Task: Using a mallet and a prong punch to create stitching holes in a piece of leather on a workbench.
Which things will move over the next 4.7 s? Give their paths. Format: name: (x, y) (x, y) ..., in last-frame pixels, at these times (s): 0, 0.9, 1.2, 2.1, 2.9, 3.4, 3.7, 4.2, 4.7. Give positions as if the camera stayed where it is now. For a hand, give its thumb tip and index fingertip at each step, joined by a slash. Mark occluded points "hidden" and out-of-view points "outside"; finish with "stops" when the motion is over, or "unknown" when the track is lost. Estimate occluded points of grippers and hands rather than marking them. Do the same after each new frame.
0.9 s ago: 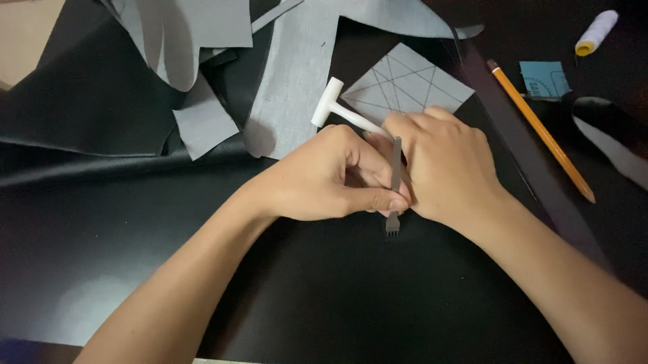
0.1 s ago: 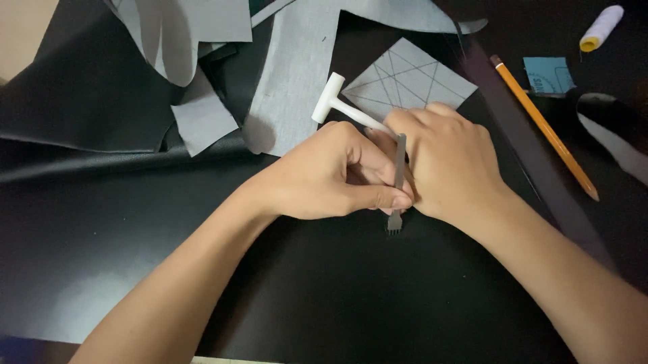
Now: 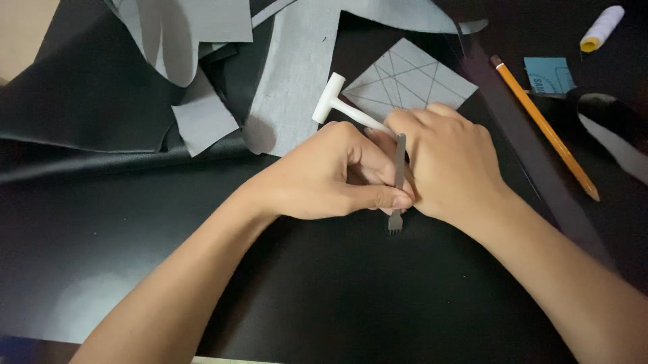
white mallet: (352, 113) (356, 112) (355, 111) (515, 52) (628, 59) (575, 22) (451, 48) (459, 53) (453, 64)
metal prong punch: (398, 184) (399, 184) (402, 188) (421, 206) (420, 195) (417, 198) (411, 213) (411, 195) (395, 203)
left hand: (408, 205)/(397, 215) (409, 209)/(397, 214) (410, 215)/(398, 218) (414, 235)/(418, 235) (414, 236)/(422, 229) (415, 236)/(421, 231) (410, 233)/(413, 241) (414, 223)/(406, 236) (405, 233)/(418, 235)
right hand: (378, 195)/(405, 147) (387, 189)/(404, 145) (371, 145)/(402, 144) (563, 110)/(544, 152) (631, 158)/(624, 201) (597, 101)/(589, 146) (456, 81)/(463, 108) (470, 84)/(469, 112) (459, 90)/(462, 108)

